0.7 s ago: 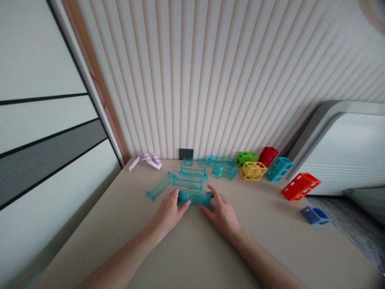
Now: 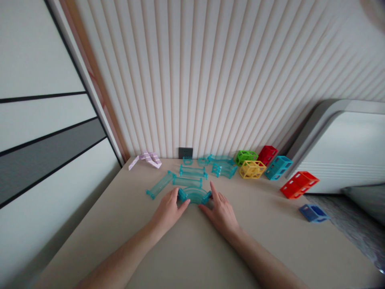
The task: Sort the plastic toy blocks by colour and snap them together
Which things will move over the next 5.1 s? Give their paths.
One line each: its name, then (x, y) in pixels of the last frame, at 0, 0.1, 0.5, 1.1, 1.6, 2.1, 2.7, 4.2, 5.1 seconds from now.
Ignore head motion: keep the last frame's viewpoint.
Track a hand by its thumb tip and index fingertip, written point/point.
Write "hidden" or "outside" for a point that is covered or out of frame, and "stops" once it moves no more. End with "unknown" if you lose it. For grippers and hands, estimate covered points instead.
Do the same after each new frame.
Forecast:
stack of curved translucent teal track pieces: (194, 195) (195, 195) (194, 195) (194, 196) (196, 194) (214, 187) (230, 184) stops
left hand: (187, 199)/(183, 194) (186, 201)/(182, 193) (184, 203)/(182, 191) (184, 203)/(182, 192) (186, 202)/(183, 192) (205, 195)/(201, 185) (220, 188)/(216, 179) (212, 175)/(209, 159) (214, 173)/(211, 162)
right hand: (202, 204)/(210, 181) (202, 203)/(210, 180) (201, 204)/(207, 182) (201, 204)/(209, 181) (205, 202)/(214, 180) (222, 195)/(232, 175) (236, 191)/(244, 175) stops

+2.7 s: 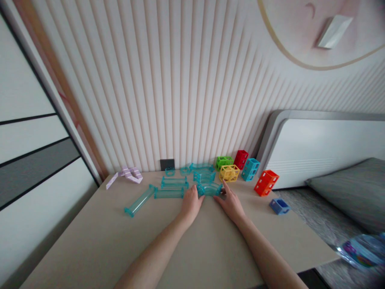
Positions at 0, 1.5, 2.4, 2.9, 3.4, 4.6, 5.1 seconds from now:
left hand: (201, 195)/(197, 186) (194, 184)/(190, 168) (195, 181)/(192, 170) (198, 180)/(193, 172) (198, 179)/(193, 171) (150, 197)/(154, 189) (159, 203)/(164, 202)
right hand: (216, 195)/(222, 179) (215, 195)/(220, 180) (215, 195)/(220, 181) (215, 196)/(220, 181) (215, 194)/(221, 180) (195, 213)/(189, 207) (179, 201)/(174, 195)

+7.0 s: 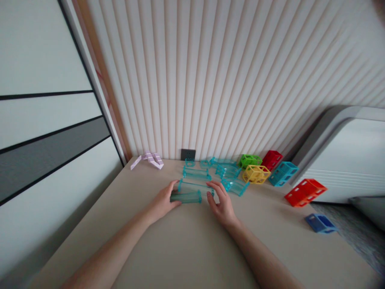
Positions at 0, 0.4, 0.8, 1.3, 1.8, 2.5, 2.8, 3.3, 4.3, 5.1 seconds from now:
straight translucent teal track piece: (196, 188) (191, 190) (186, 194) (185, 195) (185, 194) (186, 194) (188, 195) (188, 197) stops
straight translucent teal track piece: (197, 174) (197, 174) (197, 174) (197, 174) (197, 174) (197, 174) (197, 174) (196, 178) (196, 176) (187, 183)
straight translucent teal track piece: (197, 171) (197, 171) (197, 171) (197, 171) (197, 171) (197, 171) (197, 171) (196, 174) (196, 173) (187, 178)
left hand: (179, 202)/(180, 182) (176, 194)/(177, 178) (169, 200)/(172, 188) (168, 202)/(173, 188) (168, 201)/(173, 186) (170, 200)/(175, 187) (170, 201)/(176, 188) (171, 202)/(177, 188) (170, 203)/(176, 189) (173, 190)/(171, 176)
right hand: (209, 193)/(206, 184) (207, 193)/(201, 185) (199, 195)/(193, 186) (198, 198)/(193, 187) (199, 200)/(197, 185) (209, 189)/(204, 179) (208, 188)/(204, 176) (206, 189)/(201, 182) (207, 185)/(205, 179) (205, 195)/(201, 188)

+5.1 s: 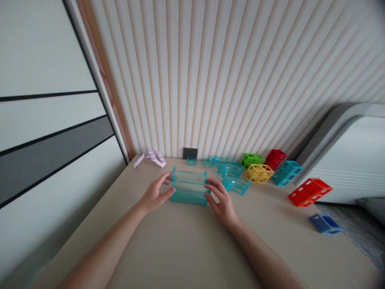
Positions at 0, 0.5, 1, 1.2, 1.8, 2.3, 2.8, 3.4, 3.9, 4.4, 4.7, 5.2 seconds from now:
straight translucent teal track piece: (189, 181) (192, 182) (188, 182) (188, 182) (194, 192) (196, 192) (185, 182) (193, 192) stops
straight translucent teal track piece: (189, 177) (192, 176) (188, 178) (188, 178) (196, 188) (198, 188) (216, 175) (208, 178) (200, 184) (194, 187) stops
left hand: (175, 188)/(173, 174) (179, 190)/(177, 177) (177, 185)/(180, 177) (175, 183)/(179, 179) (184, 193)/(187, 181) (188, 201)/(183, 174) (178, 184)/(175, 178) (185, 191)/(182, 187) (185, 191)/(183, 185) (185, 192)/(184, 185) (185, 192)/(184, 185) (183, 189)/(181, 181)
right hand: (207, 194)/(203, 186) (207, 194)/(206, 185) (205, 197)/(203, 186) (206, 201)/(202, 191) (206, 196)/(209, 179) (210, 194)/(212, 185) (222, 186)/(229, 176) (216, 186)/(225, 172) (211, 187)/(215, 174) (205, 190)/(208, 177) stops

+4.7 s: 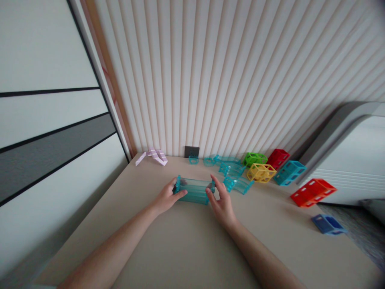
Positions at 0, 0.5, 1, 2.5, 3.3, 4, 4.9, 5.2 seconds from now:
left hand: (187, 190)/(186, 183) (185, 188)/(183, 179) (185, 188)/(183, 181) (180, 197)/(181, 185) (177, 200)/(179, 181) stops
right hand: (207, 188)/(210, 174) (207, 187)/(209, 176) (206, 191)/(208, 176) (204, 200)/(206, 189) (204, 201)/(205, 190) (204, 205)/(206, 193) stops

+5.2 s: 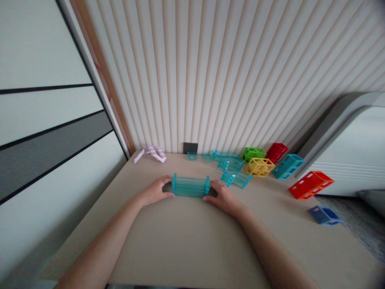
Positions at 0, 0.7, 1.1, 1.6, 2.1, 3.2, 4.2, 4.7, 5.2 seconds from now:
right hand: (202, 199)/(204, 189) (203, 195)/(206, 191) (205, 194)/(204, 188) (205, 194)/(205, 188) (205, 194)/(205, 185) (208, 190)/(206, 180) (204, 196)/(204, 183) (204, 194)/(205, 189) (204, 200)/(203, 186)

